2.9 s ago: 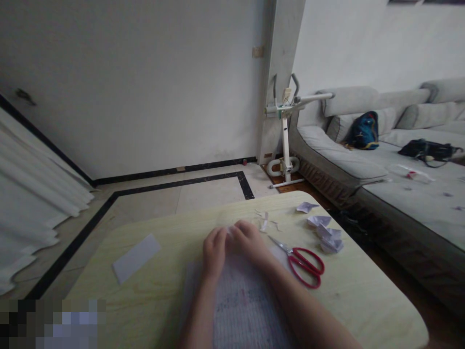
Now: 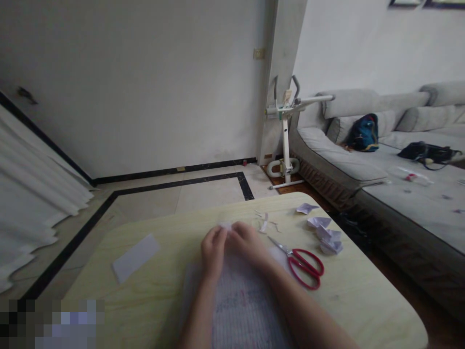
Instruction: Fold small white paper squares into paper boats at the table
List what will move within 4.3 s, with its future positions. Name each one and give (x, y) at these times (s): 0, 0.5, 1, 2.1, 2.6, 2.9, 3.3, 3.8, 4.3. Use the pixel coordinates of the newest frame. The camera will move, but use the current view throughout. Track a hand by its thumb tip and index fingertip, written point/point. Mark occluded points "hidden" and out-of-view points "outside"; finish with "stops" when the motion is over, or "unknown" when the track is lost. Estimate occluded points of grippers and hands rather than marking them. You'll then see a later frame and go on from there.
left hand: (227, 228)/(227, 228) (226, 228)/(230, 222) (231, 230)/(230, 224) (227, 232)/(230, 225) (229, 231)/(232, 228) (229, 228)/(226, 225) (228, 228)/(224, 223) (231, 229)/(233, 230) (234, 231)/(236, 232)
right hand: (230, 231)/(232, 237) (231, 231)/(234, 240) (232, 231)/(233, 227) (235, 233)/(232, 228) (240, 232)/(234, 230) (236, 228)/(236, 227) (233, 226)/(232, 231) (234, 227)/(235, 232) (237, 224)/(237, 229)

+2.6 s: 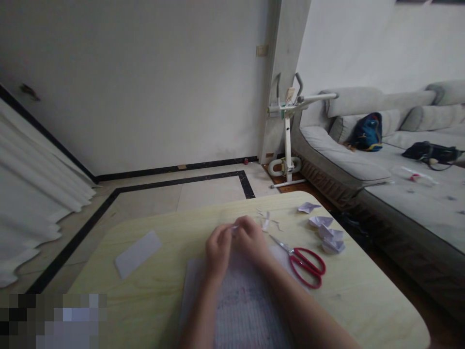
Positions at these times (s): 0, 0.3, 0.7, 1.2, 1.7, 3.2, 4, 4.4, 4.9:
small folded white paper: (233, 229) (233, 225) (231, 224) (233, 225) (233, 223) (230, 229) (233, 234) (234, 238) (238, 236)
left hand: (229, 230)/(233, 227) (230, 227)/(227, 224) (229, 227)/(225, 222) (232, 228)/(233, 229) (235, 230)/(237, 231) (227, 228)/(229, 229) (231, 231)/(233, 234) unknown
right hand: (240, 231)/(234, 229) (237, 227)/(236, 226) (234, 226)/(233, 231) (235, 226)/(236, 232) (238, 223)/(238, 229) (234, 228)/(233, 230) (235, 228)/(237, 232) (238, 232)/(239, 239) (239, 230)/(239, 239)

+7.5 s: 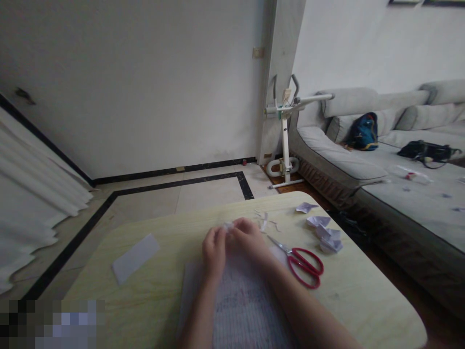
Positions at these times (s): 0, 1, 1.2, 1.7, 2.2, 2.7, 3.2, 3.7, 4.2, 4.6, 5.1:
small folded white paper: (228, 227) (230, 229) (230, 229) (234, 240) (226, 232) (231, 227) (231, 230) (230, 228) (226, 226) (228, 225) (229, 228)
left hand: (225, 229)/(227, 232) (228, 229)/(229, 231) (230, 232)/(232, 235) (232, 235)/(231, 247) (230, 233)/(228, 245) (227, 230)/(228, 238) (229, 230)/(230, 231) (230, 230)/(229, 229) (223, 227)/(223, 226) stops
right hand: (231, 229)/(233, 230) (230, 235)/(230, 241) (233, 232)/(235, 242) (237, 232)/(240, 240) (230, 228)/(232, 240) (233, 236)/(232, 240) (235, 230)/(235, 232) (234, 227)/(234, 230) (229, 232)/(231, 237) (232, 228)/(231, 230) (231, 228)/(232, 232)

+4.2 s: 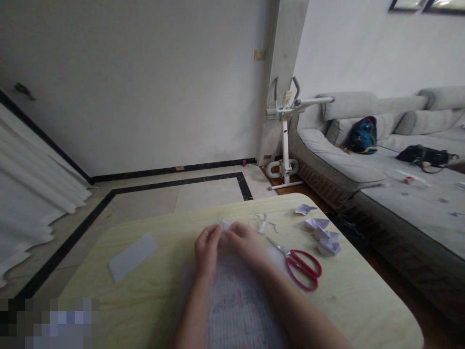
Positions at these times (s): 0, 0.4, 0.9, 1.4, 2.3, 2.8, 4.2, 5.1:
right hand: (228, 233)/(229, 238) (230, 229)/(230, 231) (229, 229)/(230, 233) (228, 228)/(227, 231) (230, 227)/(229, 226) (231, 229)/(230, 231) (232, 227)/(231, 226) (230, 232)/(228, 230)

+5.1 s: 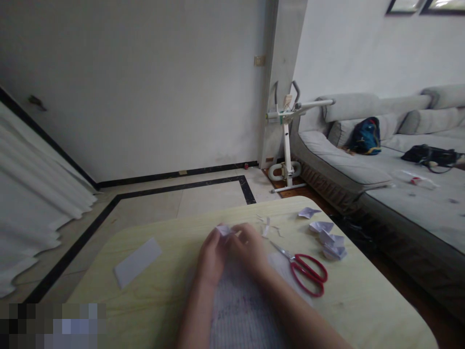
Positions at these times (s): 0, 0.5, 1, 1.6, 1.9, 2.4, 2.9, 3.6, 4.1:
left hand: (219, 230)/(225, 227) (215, 233)/(220, 231) (221, 233)/(224, 230) (224, 232)/(224, 231) (227, 233)/(229, 233) (224, 231)/(226, 237) (228, 233)/(231, 236) stops
right hand: (233, 236)/(231, 234) (227, 244)/(229, 229) (226, 244)/(229, 235) (229, 235)/(230, 239) (233, 232)/(231, 234) stops

